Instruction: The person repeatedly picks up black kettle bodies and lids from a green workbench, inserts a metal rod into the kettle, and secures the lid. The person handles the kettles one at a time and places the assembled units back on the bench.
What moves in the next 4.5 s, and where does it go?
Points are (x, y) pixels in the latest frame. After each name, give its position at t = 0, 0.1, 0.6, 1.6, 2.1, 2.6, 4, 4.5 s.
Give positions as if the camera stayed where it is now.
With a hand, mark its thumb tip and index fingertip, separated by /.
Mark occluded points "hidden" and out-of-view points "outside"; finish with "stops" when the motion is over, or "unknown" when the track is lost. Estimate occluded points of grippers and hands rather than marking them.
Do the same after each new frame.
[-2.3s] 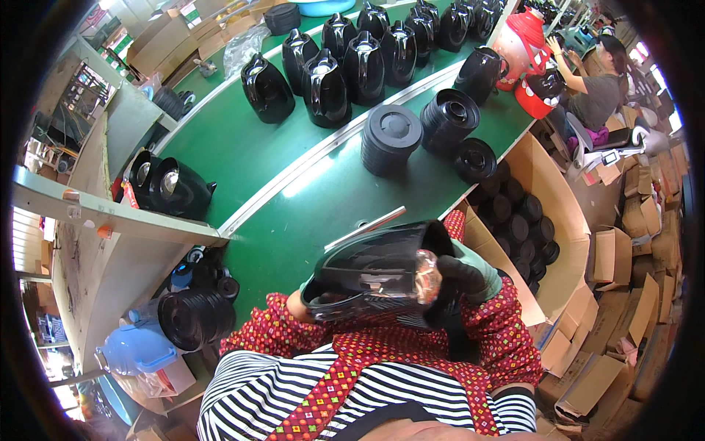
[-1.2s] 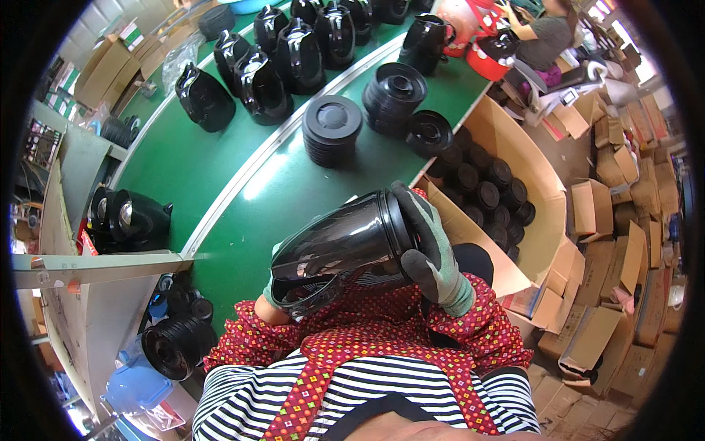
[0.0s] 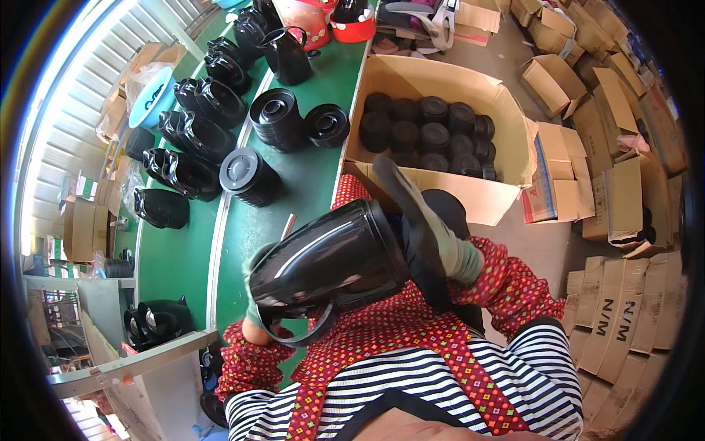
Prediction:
glossy black kettle body: (328, 262) (338, 259) (350, 255) (361, 249) (402, 261) (394, 273) hidden (392, 275)
round black plastic lid: (389, 239) (412, 235) (418, 229) (424, 233) (393, 216) (381, 235) hidden (384, 254)
metal T-handle wrench: (287, 228) (287, 228) (287, 228) (287, 228) (287, 228) (291, 236) hidden (367, 224)
left hand: (300, 277)/(281, 243) (307, 279)/(287, 242) (310, 255)/(290, 226) (322, 247)/(324, 218) (362, 309)/(358, 264) (289, 262)/(279, 236) (406, 217)/(401, 181) (359, 214)/(345, 175)
right hand: (389, 238)/(369, 189) (392, 222)/(367, 198) (403, 207)/(380, 188) (414, 206)/(389, 195) (410, 195)/(401, 200) (398, 234)/(399, 228) (367, 212)/(355, 199) (365, 213)/(363, 203)

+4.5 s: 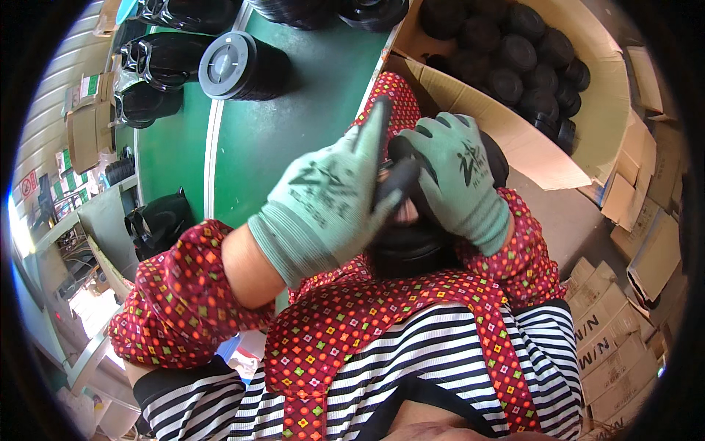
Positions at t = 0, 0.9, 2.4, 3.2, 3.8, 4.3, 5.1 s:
glossy black kettle body: (410, 256) (410, 256) hidden hidden hidden (411, 248) (302, 159)
round black plastic lid: (408, 234) (408, 234) (408, 234) (408, 234) (412, 214) (416, 196) hidden
metal T-handle wrench: (394, 190) (410, 202) (403, 210) (397, 173) (295, 156) (263, 153) (235, 203)
left hand: (384, 178)/(377, 103) (385, 173)/(399, 140) (516, 250)/(531, 191) (464, 316)/(512, 284) (431, 278)/(479, 229) (294, 134)/(298, 105) (298, 247)/(276, 221)
right hand: (397, 163)/(397, 141) (436, 190)/(419, 141) (351, 171)/(313, 129) (389, 196)/(367, 172) (399, 162)/(391, 124) (446, 214)/(437, 170) (343, 104)/(311, 102)

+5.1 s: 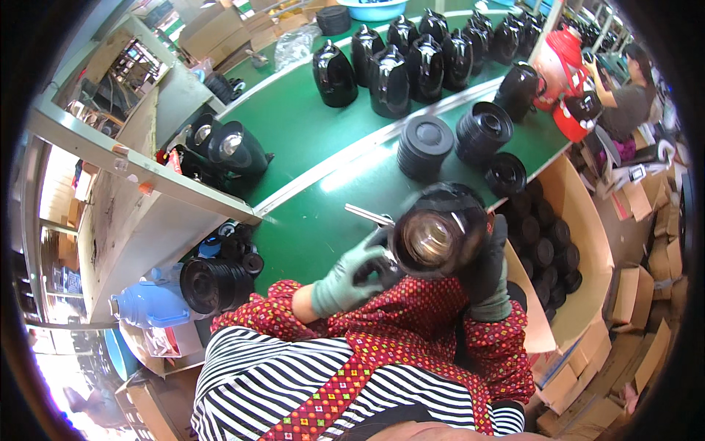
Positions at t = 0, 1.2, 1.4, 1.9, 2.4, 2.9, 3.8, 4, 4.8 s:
glossy black kettle body: (437, 232) (354, 97) stops
glossy black kettle body: (238, 152) (240, 147) (292, 142) (447, 235) (397, 241) (365, 215) (452, 267) (455, 286) (481, 294)
round black plastic lid: (428, 135) (428, 135) (428, 135) (428, 135) (428, 135) (423, 135) (505, 281) (496, 298) (522, 315)
left hand: (387, 285)/(395, 254) (254, 154)/(234, 147) (299, 169)/(288, 157) (380, 225)/(374, 182) (406, 246)/(429, 223) (374, 227)/(394, 210) (411, 267)/(417, 240) (414, 262)/(425, 235) (430, 276)/(439, 234)
right hand: (496, 221)/(467, 206) (443, 241)/(428, 236) (443, 226)/(441, 212) (483, 252)/(467, 232) (445, 213)/(420, 202) (416, 159)/(430, 117) (507, 284)/(504, 243) (513, 279)/(491, 264) (524, 302)/(515, 264)

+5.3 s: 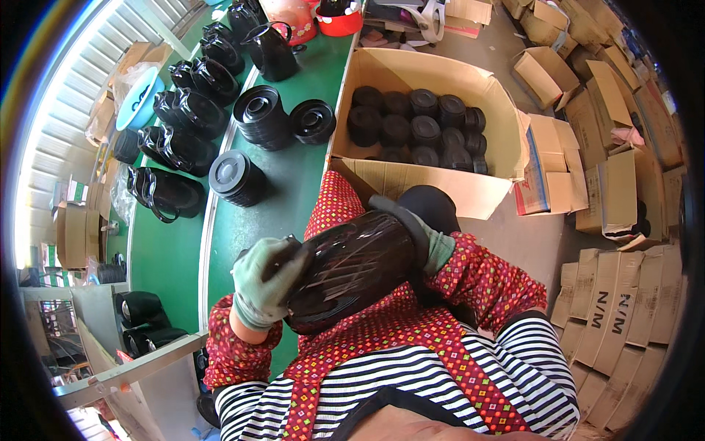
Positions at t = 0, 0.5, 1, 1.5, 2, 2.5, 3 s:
metal T-handle wrench: (247, 265) (247, 265) (247, 265) (247, 265) (247, 265) (295, 203) (356, 202)
glossy black kettle body: (350, 270) (349, 257) (338, 248) (376, 248) (379, 269) (359, 241) hidden
round black plastic lid: (409, 234) (413, 238) (405, 222) (411, 198) (368, 228) (356, 214) (356, 214)
left hand: (309, 267)/(293, 242) (306, 260)/(305, 233) (309, 255)/(313, 232) (356, 275)/(342, 251) (253, 279)/(236, 242) (269, 243)/(270, 206) (431, 237)/(431, 214)
right hand: (384, 203)/(362, 198) (391, 199)/(366, 202) (389, 220)/(376, 183) (404, 194)/(390, 176) (396, 219)/(392, 212) (360, 192)/(339, 175) (348, 211)/(335, 212)

